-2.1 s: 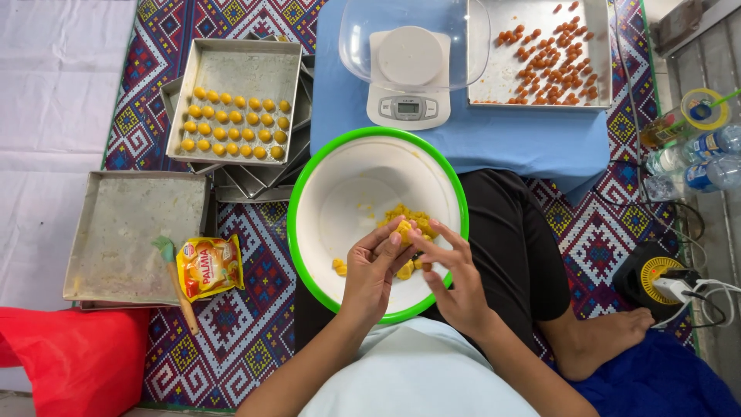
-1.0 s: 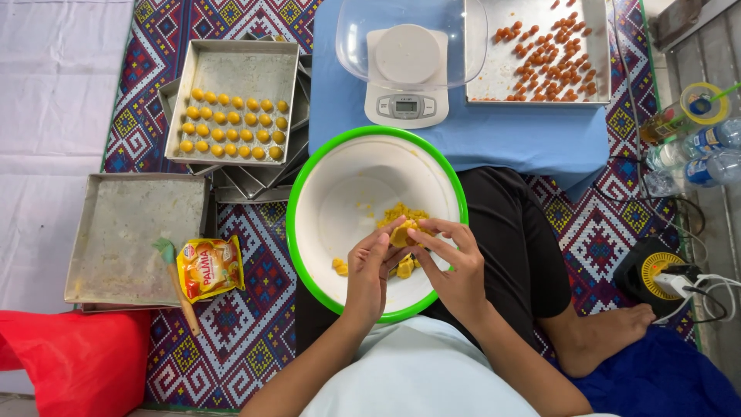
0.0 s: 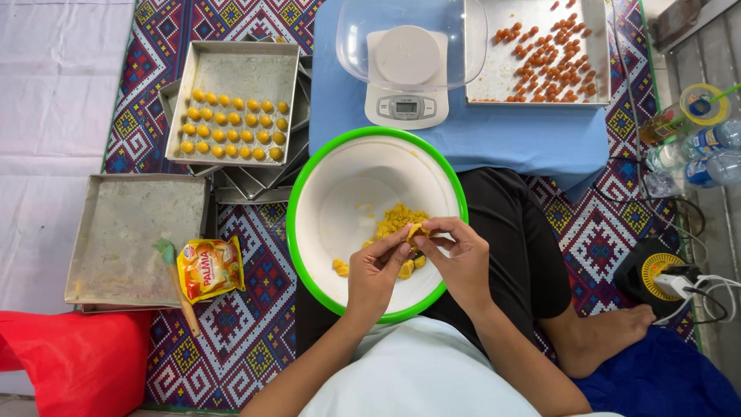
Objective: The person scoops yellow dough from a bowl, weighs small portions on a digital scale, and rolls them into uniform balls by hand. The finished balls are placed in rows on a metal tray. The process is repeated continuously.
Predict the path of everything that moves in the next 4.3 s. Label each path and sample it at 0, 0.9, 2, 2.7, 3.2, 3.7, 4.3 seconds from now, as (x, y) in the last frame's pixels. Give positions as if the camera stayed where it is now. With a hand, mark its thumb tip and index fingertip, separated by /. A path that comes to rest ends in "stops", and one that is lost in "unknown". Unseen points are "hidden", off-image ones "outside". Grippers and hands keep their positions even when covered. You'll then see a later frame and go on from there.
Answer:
small yellow dough ball: (417, 231) (413, 235) hidden (413, 237) (432, 228) stops
left hand: (408, 246)/(410, 224) (409, 244)/(406, 224) (398, 242)/(404, 222) (391, 247)/(409, 228) (374, 243)/(392, 224) stops
right hand: (414, 240)/(421, 226) (422, 242)/(419, 227) (408, 244)/(403, 232) (406, 246)/(406, 230) (443, 222)/(433, 219) (446, 222)/(428, 209) (448, 223)/(432, 209)

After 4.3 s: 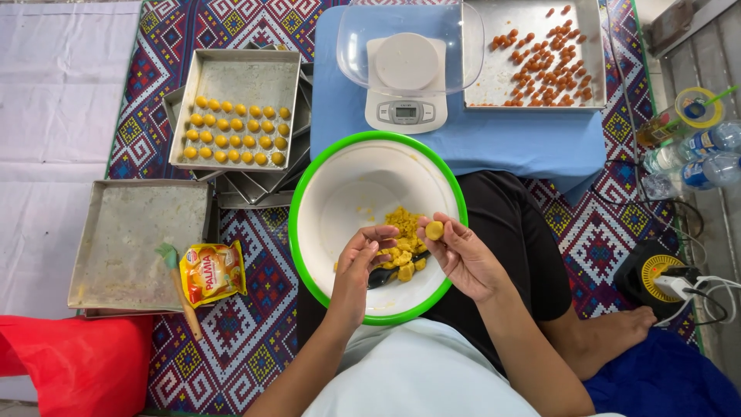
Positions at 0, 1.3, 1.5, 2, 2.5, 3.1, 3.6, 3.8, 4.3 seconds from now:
left hand: (373, 242)/(394, 230) (372, 219)/(407, 208) (373, 218)/(407, 217) (388, 230)/(428, 221) (374, 218)/(412, 206) (388, 220)/(427, 212) (381, 213)/(414, 211) (377, 218)/(408, 209) (379, 233)/(414, 218)
right hand: (449, 225)/(433, 212) (363, 264)/(348, 222) (364, 263)/(350, 230) (354, 279)/(337, 235) (350, 305)/(331, 250) (348, 342)/(326, 262) (347, 286)/(332, 215) (344, 300)/(331, 236) (347, 289)/(336, 214)

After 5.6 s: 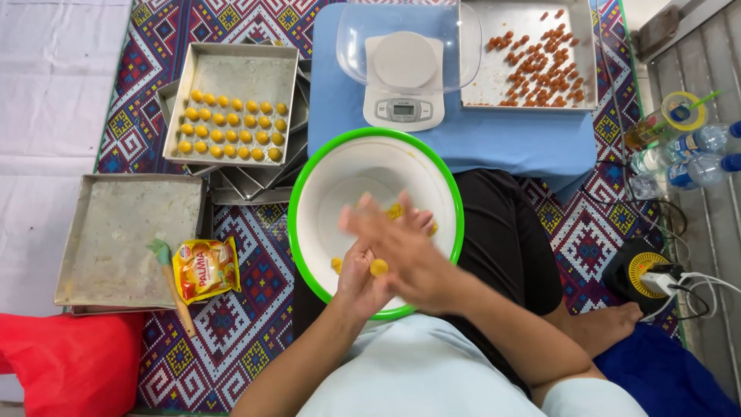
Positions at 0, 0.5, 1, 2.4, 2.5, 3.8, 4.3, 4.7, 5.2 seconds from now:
small yellow dough ball: (379, 268) hidden hidden hidden hidden hidden hidden hidden (385, 253)
left hand: (379, 221)/(421, 213) (368, 221)/(428, 214) (384, 222)/(435, 219) (374, 222)/(427, 217) (382, 226)/(433, 223) (376, 210)/(426, 212) (381, 216)/(425, 212) (382, 205)/(419, 207) (368, 211)/(420, 198)
right hand: (372, 295)/(338, 233) (339, 304)/(323, 231) (338, 355)/(312, 274) (340, 317)/(322, 237) (338, 349)/(304, 270) (342, 310)/(325, 232) (343, 289)/(332, 210) (344, 302)/(332, 220) (393, 262)/(386, 227)

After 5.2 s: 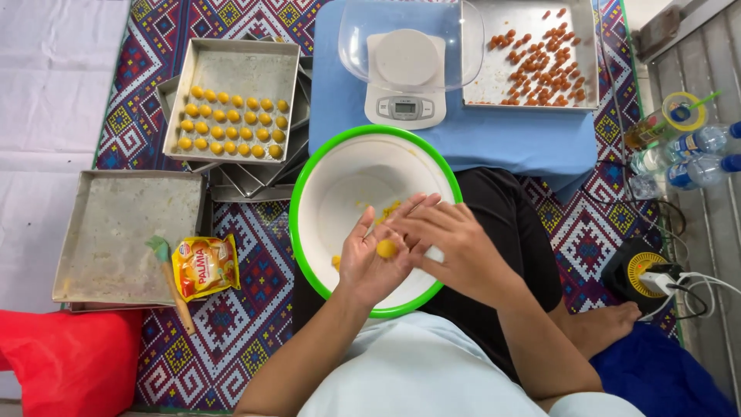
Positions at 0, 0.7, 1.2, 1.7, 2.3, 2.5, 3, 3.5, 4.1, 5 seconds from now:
small yellow dough ball: (387, 249) (425, 209) (414, 222) (263, 80) (283, 93) (284, 91) (281, 83) stops
black plastic spoon: hidden (389, 267) (389, 267) (389, 267) (389, 267) (389, 267) (389, 267) (389, 267) (377, 271) (423, 184)
left hand: (371, 206)/(422, 194) (378, 222)/(387, 195) (419, 238)/(424, 202) (280, 93)/(267, 76) (282, 102)/(283, 88) (272, 98)/(285, 87) (265, 92)/(282, 49) (337, 249)/(372, 217) (338, 246)/(370, 215) (328, 247)/(352, 217)
right hand: (396, 258)/(389, 222) (436, 208)/(416, 199) (424, 216)/(414, 211) (417, 214)/(415, 196) (421, 214)/(418, 199) (425, 212)/(418, 200) (410, 207)/(399, 199) (389, 228)/(391, 211) (382, 275)/(381, 261) (411, 191)/(412, 199)

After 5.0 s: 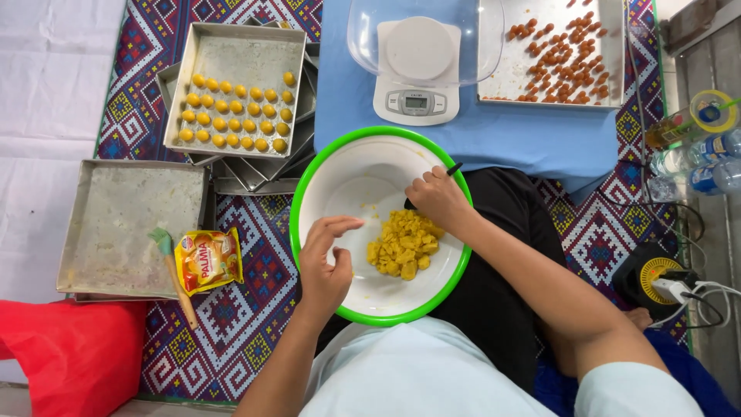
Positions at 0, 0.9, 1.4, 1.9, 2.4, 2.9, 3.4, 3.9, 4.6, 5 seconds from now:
white bowl with green rim: (382, 226) (384, 229) (393, 215) (395, 209) stops
black plastic spoon: (434, 185) (410, 226) (412, 212) (381, 205) (439, 201) (466, 203) stops
yellow dough lump: hidden hidden hidden hidden hidden hidden (397, 247) (416, 220) (426, 222) (433, 234)
left hand: (336, 252)/(362, 224) (303, 230)/(295, 194) (313, 200)/(312, 166) (316, 191)/(316, 155) (336, 212)/(346, 176) (362, 228)/(382, 200) (356, 230)/(376, 200) (361, 230)/(382, 202) (363, 232)/(386, 209) (364, 234)/(388, 212)
right hand: (420, 190)/(421, 198) (418, 225)/(410, 223) (393, 213)/(385, 210) (355, 232)/(354, 235) (413, 218)/(406, 213) (441, 202)/(434, 198) (402, 256)/(396, 244) (426, 210)/(408, 202) (427, 188)/(422, 216) (424, 198)/(427, 222)

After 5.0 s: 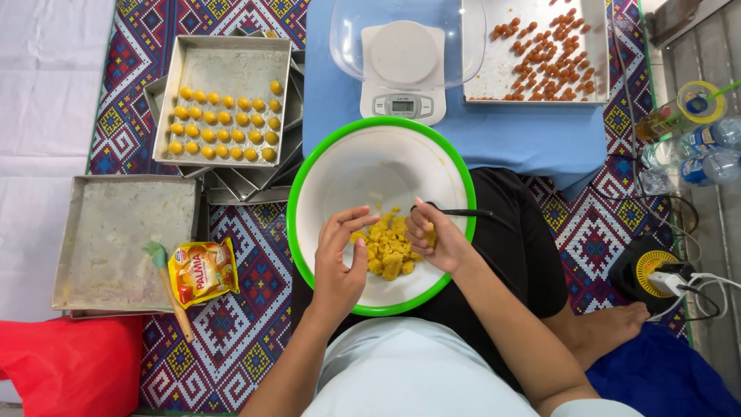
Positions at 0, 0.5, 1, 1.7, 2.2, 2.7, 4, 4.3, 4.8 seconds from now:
white bowl with green rim: (381, 215) (381, 215) (379, 224) (370, 234) stops
yellow dough lump: (428, 235) (422, 223) (393, 246) (392, 228) (393, 235) (387, 240) (366, 237) (371, 244) (375, 249)
small yellow dough piece: hidden hidden hidden hidden hidden hidden (418, 146) (402, 51) (398, 47)
left hand: (357, 239)/(379, 216) (361, 240)/(378, 215) (297, 230)/(287, 226) (303, 247)/(261, 210) (400, 237)/(396, 222) (398, 240)/(396, 228) (374, 233)/(376, 220) (377, 244)/(382, 230) (388, 252)/(393, 237)
right hand: (418, 199)/(422, 224) (419, 207)/(403, 208) (401, 228)/(382, 236) (395, 229)/(385, 216) (399, 241)/(394, 219) (399, 240)/(391, 235) (431, 148)/(423, 134) (413, 48)/(406, 48) (420, 165)/(408, 157)

